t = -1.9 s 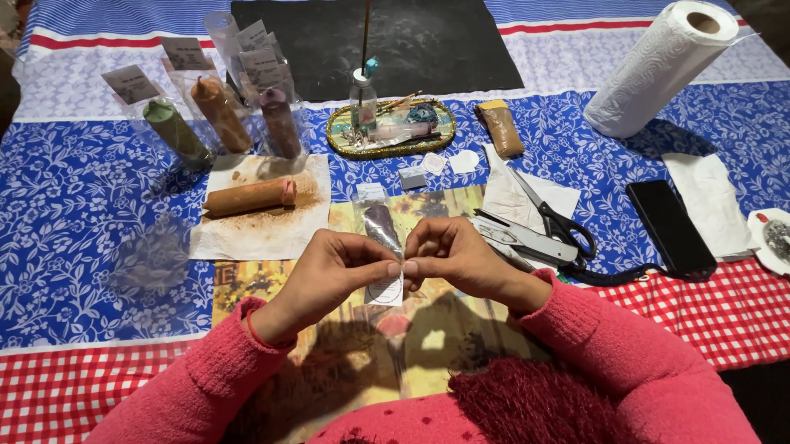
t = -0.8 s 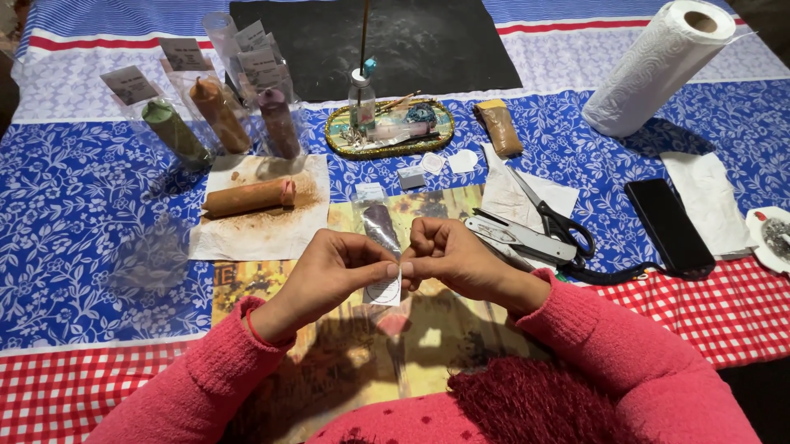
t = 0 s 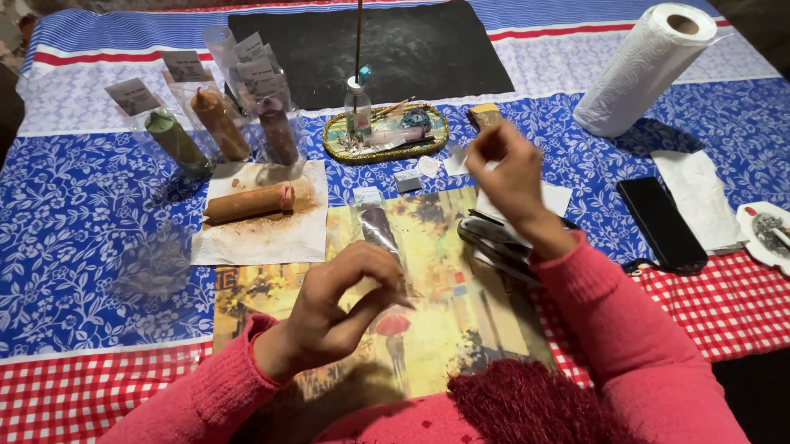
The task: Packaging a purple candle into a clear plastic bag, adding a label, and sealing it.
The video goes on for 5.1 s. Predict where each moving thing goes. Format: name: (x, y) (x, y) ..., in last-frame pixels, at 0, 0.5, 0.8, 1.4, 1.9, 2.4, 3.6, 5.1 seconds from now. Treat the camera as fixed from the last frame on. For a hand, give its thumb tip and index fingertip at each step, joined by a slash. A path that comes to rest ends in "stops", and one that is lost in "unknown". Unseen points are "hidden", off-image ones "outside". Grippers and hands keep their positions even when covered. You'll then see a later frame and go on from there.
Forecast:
small round sticker label: (402, 300) (383, 267) (392, 274) hidden hidden hidden hidden (391, 285)
left hand: (397, 294)/(393, 286) (393, 271)/(391, 239) (405, 279)/(392, 244) (354, 294)/(390, 290) (369, 301)/(370, 296) (378, 297)/(386, 287) (389, 291)/(396, 257) (393, 284)/(397, 260)
right hand: (459, 163)/(467, 161) (465, 177)/(451, 162) (410, 280)/(409, 271) (426, 275)/(416, 237) (416, 279)/(401, 240) (411, 282)/(400, 240) (408, 284)/(408, 242) (399, 287)/(410, 280)

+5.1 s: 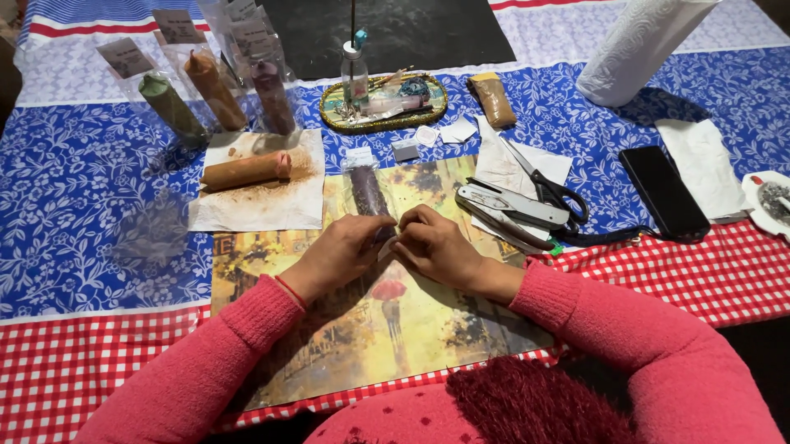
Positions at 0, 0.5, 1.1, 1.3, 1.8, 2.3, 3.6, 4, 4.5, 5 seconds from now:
purple candle in clear labeled bag: (369, 202) (368, 201) (370, 201) (370, 202) (371, 202) (370, 200) (391, 222) (401, 220) stops
left hand: (388, 247)/(392, 223) (385, 249)/(393, 221) (388, 252)/(388, 212) (380, 246)/(383, 217) (381, 254)/(385, 217) (377, 251)/(373, 202) (379, 236)/(385, 198) (394, 243)/(397, 210) (390, 241)/(388, 213) (395, 241)/(396, 197)
right hand: (394, 250)/(405, 243) (396, 246)/(401, 241) (397, 244)/(408, 238) (399, 246)/(405, 235) (393, 243)/(403, 228) (399, 242)/(407, 223) (400, 159)/(397, 160) (409, 199)/(410, 165) (402, 235)/(394, 192) (406, 237)/(398, 199)

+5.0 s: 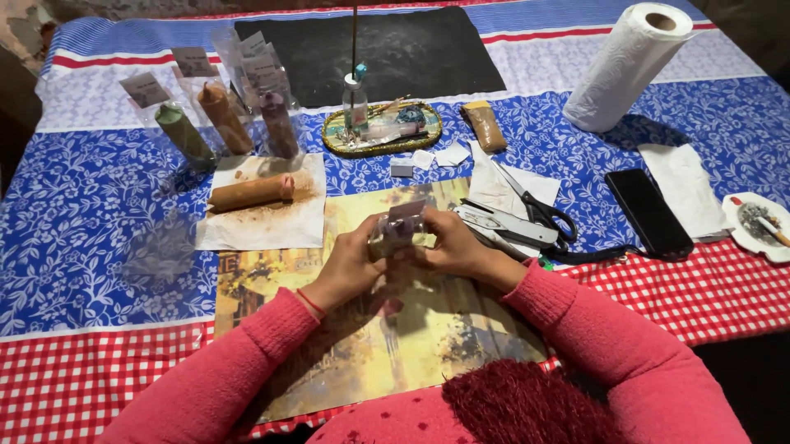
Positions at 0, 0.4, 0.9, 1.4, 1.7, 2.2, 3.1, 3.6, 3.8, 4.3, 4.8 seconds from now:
purple candle in clear labeled bag: (397, 234) (399, 233) (398, 230) (400, 231) (401, 236) (403, 237) (334, 195) (74, 126) (86, 138) (118, 150) (363, 237)
left hand: (392, 259)/(392, 216) (394, 257)/(398, 215) (397, 257)/(400, 218) (405, 250)/(401, 204) (409, 249)/(407, 214) (410, 246)/(413, 216) (295, 136)/(301, 126) outside (13, 64)/(4, 64) (64, 88)/(59, 89) (333, 153)/(337, 164)
right hand: (403, 255)/(394, 218) (399, 255)/(395, 215) (398, 252)/(395, 212) (423, 232)/(421, 192) (415, 220)/(415, 210) (414, 217)/(415, 209) (474, 183)/(459, 175) (469, 183)/(454, 180) (469, 183)/(454, 182) (474, 186)/(454, 188) (420, 198)/(351, 221)

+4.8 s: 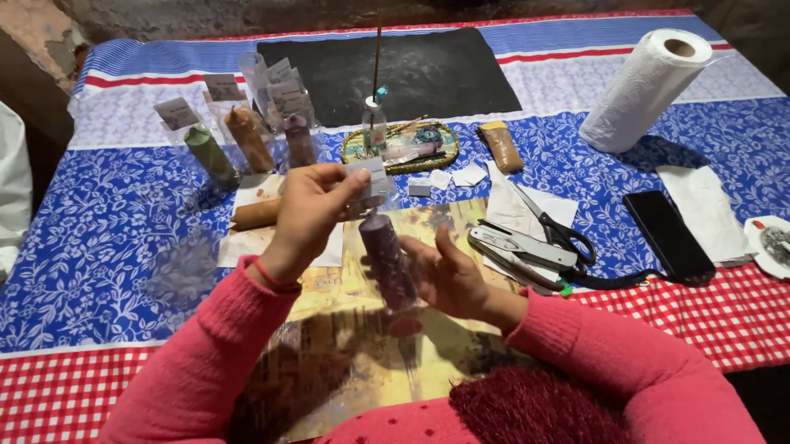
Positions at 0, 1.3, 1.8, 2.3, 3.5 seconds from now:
purple candle in clear labeled bag: (388, 259) (329, 144) (327, 85) (326, 43) (330, 85)
left hand: (360, 177)/(363, 186) (312, 76)/(317, 82) unknown
right hand: (445, 221)/(375, 242) (485, 199)/(427, 213) (488, 199)/(436, 222) (504, 199)/(451, 226) (499, 201)/(448, 229)

